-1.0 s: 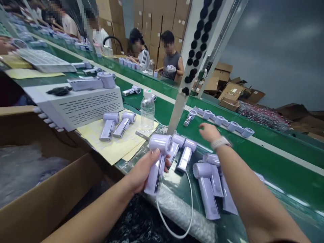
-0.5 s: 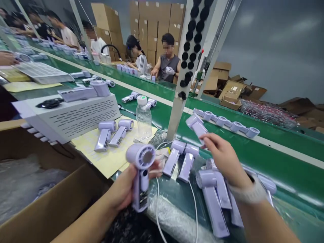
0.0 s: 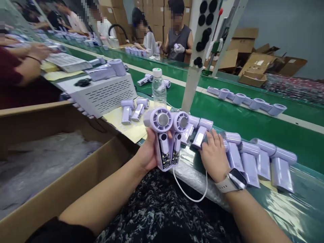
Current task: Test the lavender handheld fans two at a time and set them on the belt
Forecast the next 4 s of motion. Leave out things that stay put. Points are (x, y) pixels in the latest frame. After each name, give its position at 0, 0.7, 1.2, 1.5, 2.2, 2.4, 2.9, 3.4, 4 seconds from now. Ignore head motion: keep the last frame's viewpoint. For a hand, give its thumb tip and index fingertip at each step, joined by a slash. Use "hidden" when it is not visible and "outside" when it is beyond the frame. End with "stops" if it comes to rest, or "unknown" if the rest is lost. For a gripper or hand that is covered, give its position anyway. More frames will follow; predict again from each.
lavender handheld fan: (161, 137) (172, 135) (163, 139) (158, 140) (176, 144) (180, 135) (200, 153) (197, 152) (168, 141)
lavender handheld fan: (178, 135) (187, 131) (177, 131) (176, 131) (219, 153) (229, 151) (231, 164) stops
white charging cable: (196, 200) (193, 209) (186, 210) (181, 204) (195, 204) stops
left hand: (146, 128)/(169, 139) (155, 122)/(180, 138) (144, 131)/(172, 142) (141, 135)/(171, 145) (177, 140)/(180, 131) (179, 140)/(184, 136) (211, 176)/(201, 156) (206, 173)/(201, 154) (173, 152)/(172, 143)
right hand: (202, 150)/(200, 151) (190, 171)/(190, 180) (178, 169)/(175, 181) (186, 163)/(184, 182) (202, 165)/(198, 155) (227, 158)/(218, 154) (227, 172)/(223, 162) (226, 173)/(220, 161) (228, 171)/(223, 162)

